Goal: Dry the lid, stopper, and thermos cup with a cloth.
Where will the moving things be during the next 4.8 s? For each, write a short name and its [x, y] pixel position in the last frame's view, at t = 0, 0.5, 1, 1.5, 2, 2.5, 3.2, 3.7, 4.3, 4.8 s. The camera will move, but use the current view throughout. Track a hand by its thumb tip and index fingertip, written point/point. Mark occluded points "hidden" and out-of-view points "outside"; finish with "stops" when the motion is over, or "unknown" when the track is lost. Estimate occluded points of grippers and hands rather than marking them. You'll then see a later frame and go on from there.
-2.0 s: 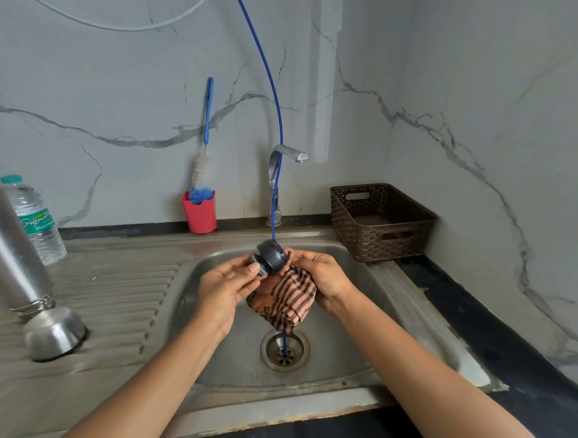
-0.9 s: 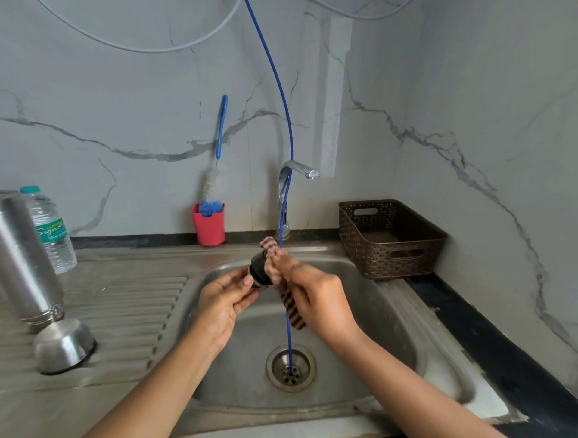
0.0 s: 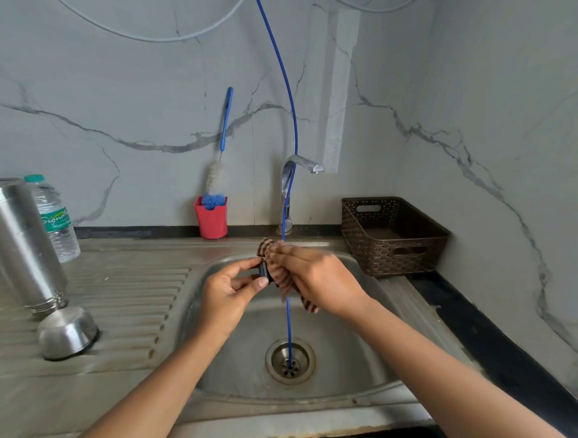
black thermos stopper: [266, 270] [276, 264] [253, 260] [184, 266] [158, 271] [122, 273] [121, 294] stops
pink and black checked cloth: [281, 273] [293, 306] [293, 307] [288, 307] [289, 312] [288, 317] [289, 320] [288, 322] [307, 292] [298, 299]
steel thermos cup lid: [68, 333] [68, 333] [68, 333] [68, 333] [68, 333] [68, 333] [68, 333] [64, 337] [232, 283] [263, 278]
left hand: [265, 282]/[260, 259] [266, 282]/[264, 259] [243, 271]/[242, 246] [179, 277]/[201, 273] [144, 270]/[166, 271] [135, 278]/[125, 262] [133, 309]/[122, 284] [81, 339]/[78, 311] [225, 279]/[229, 281] [262, 280]/[271, 277]
right hand: [291, 272]/[272, 259] [293, 270]/[282, 275] [292, 279]/[286, 277] [290, 278]/[283, 277] [289, 283]/[282, 282] [288, 287]/[281, 286] [286, 290]/[279, 289] [286, 291]/[279, 290] [304, 263]/[306, 256] [280, 281]/[273, 263]

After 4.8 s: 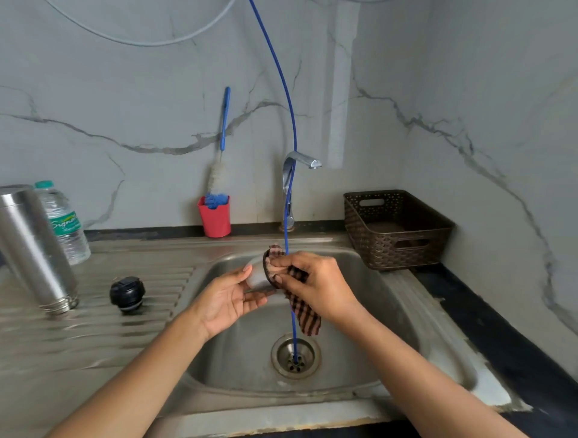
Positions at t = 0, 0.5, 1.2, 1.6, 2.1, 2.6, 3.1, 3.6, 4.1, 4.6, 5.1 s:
pink and black checked cloth: [296, 294] [282, 280] [288, 265] [281, 258] [293, 295] [290, 278] [290, 287] [291, 291] [334, 248] [269, 262] [325, 261]
steel thermos cup lid: [261, 274] [257, 281] [259, 284] [258, 287] [266, 274] [265, 276] [264, 281] [265, 287] [255, 270] [253, 285] [256, 268]
left hand: [259, 275]/[271, 273] [255, 288]/[263, 274] [259, 277]/[267, 277] [258, 265]/[268, 279] [266, 302]/[264, 254] [257, 270]/[272, 272] [262, 286]/[267, 261] [277, 317]/[272, 264] [257, 301]/[248, 252] [271, 308]/[263, 258] [264, 286]/[249, 253]
right hand: [278, 276]/[271, 258] [289, 305]/[270, 294] [289, 299]/[272, 298] [294, 293]/[278, 296] [281, 293]/[282, 289] [290, 295]/[287, 292] [290, 297]/[287, 290] [296, 302]/[290, 297] [325, 250]/[319, 225] [282, 297]/[267, 291] [329, 250]/[314, 232]

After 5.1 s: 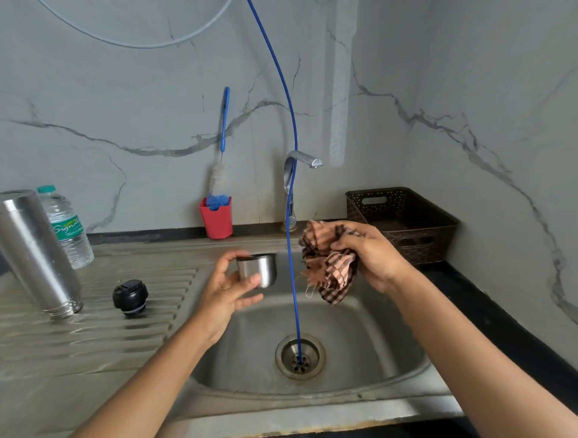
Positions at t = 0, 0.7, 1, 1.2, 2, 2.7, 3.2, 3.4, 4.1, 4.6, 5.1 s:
pink and black checked cloth: [327, 262] [302, 278] [295, 278] [281, 269] [288, 293] [303, 296] [289, 276] [287, 277] [292, 285] [299, 305] [293, 280]
steel thermos cup lid: [257, 270] [269, 291] [274, 286] [261, 290] [271, 280] [284, 276] [281, 275] [280, 274] stops
left hand: [266, 288]/[251, 254] [265, 273]/[267, 277] [264, 283]/[268, 282] [260, 291]/[267, 283] [263, 284]/[269, 279] [278, 288]/[276, 281] [266, 283]/[272, 277] [264, 283]/[272, 275] [267, 284]/[274, 270] [275, 285]/[275, 277] [272, 279]/[278, 274]
right hand: [331, 250]/[316, 232] [295, 270]/[296, 249] [279, 285]/[283, 255] [270, 297]/[262, 273] [278, 293]/[280, 258] [283, 297]/[292, 261] [288, 309]/[273, 264] [276, 305]/[267, 266] [283, 295]/[282, 253] [284, 278]/[284, 268] [286, 303]/[280, 252]

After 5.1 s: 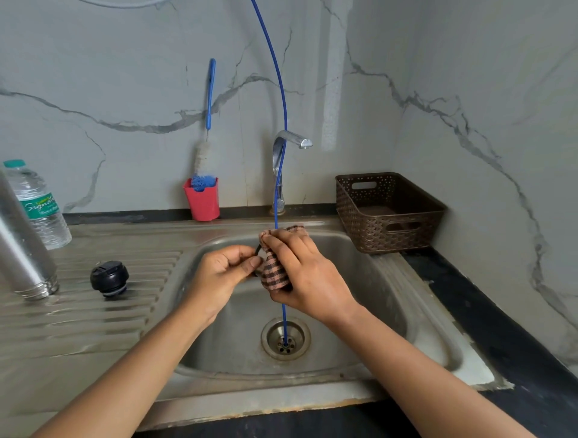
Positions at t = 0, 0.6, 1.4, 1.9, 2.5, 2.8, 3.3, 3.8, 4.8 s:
pink and black checked cloth: [278, 262] [286, 274] [288, 272] [284, 279] [287, 284] [290, 284] [289, 287] [286, 290] [282, 296]
steel thermos cup lid: [262, 259] [268, 244] [262, 244] [134, 249] [108, 265] [85, 269] [69, 306] [73, 314] [75, 315]
left hand: [258, 261]/[264, 257] [255, 256]/[258, 251] [256, 261]/[255, 253] [109, 254]/[115, 249] [113, 275]/[101, 267] [100, 272]/[84, 255] [85, 296]/[61, 301] [88, 307]/[69, 313] [33, 211]/outside
right hand: [271, 285]/[266, 234] [291, 243]/[275, 247] [312, 234]/[281, 237] [304, 241]/[273, 247] [302, 245]/[280, 258] [304, 245]/[280, 254] [301, 249]/[278, 259] [299, 249]/[277, 262] [293, 257]/[276, 267]

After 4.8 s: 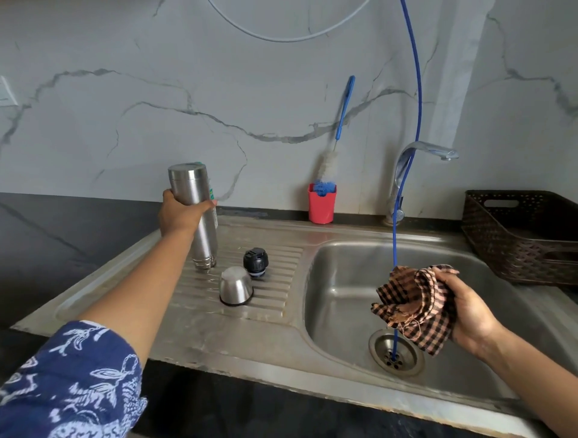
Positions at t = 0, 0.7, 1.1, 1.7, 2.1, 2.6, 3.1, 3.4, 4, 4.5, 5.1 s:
pink and black checked cloth: [417, 307] [435, 293] [474, 266] [444, 293] [444, 281] [450, 267] [452, 258] [451, 273] [414, 205] [406, 288] [409, 250]
steel thermos flask: [194, 215] [319, 188] [365, 243] [371, 242] [367, 243] [375, 243] [374, 247] [376, 243] [390, 266] [388, 252] [391, 251]
left hand: [215, 202]/[184, 195] [334, 173]/[305, 161] [359, 226]/[342, 232] [368, 230]/[350, 223] [356, 230]/[350, 234] [362, 232]/[358, 240] [361, 235]/[360, 246] [364, 234]/[358, 234] [373, 225]/[394, 230] [372, 221]/[405, 236] [368, 212]/[419, 222]
right hand: [431, 270]/[411, 277] [451, 255]/[427, 262] [473, 255]/[467, 240] [433, 266]/[425, 266] [431, 263]/[430, 252] [448, 242]/[448, 235] [446, 253]/[450, 233] [460, 236]/[446, 242] [418, 211]/[409, 180] [408, 299]/[390, 261] [406, 256]/[400, 219]

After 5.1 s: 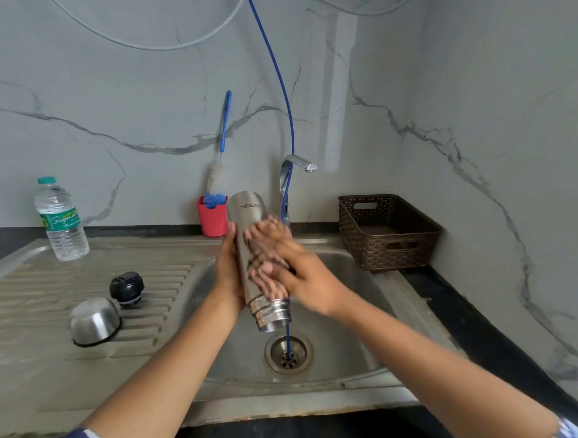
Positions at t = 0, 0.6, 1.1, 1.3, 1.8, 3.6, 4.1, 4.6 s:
pink and black checked cloth: [267, 257] [262, 213] [277, 315] [257, 235] [263, 304] [242, 272] [247, 265] [243, 225]
steel thermos flask: [257, 260] [272, 260] [263, 262] [263, 273] [256, 263] hidden hidden [247, 271]
left hand: [237, 224]/[280, 230] [247, 232]/[267, 230] [241, 231]/[279, 246] [244, 233]/[276, 234] [240, 238]/[277, 254] unknown
right hand: [264, 264]/[259, 229] [261, 209]/[259, 185] [281, 318]/[267, 275] [260, 229]/[258, 199] [268, 314]/[253, 265] [241, 277]/[222, 262] [246, 263]/[230, 237] [244, 223]/[233, 205]

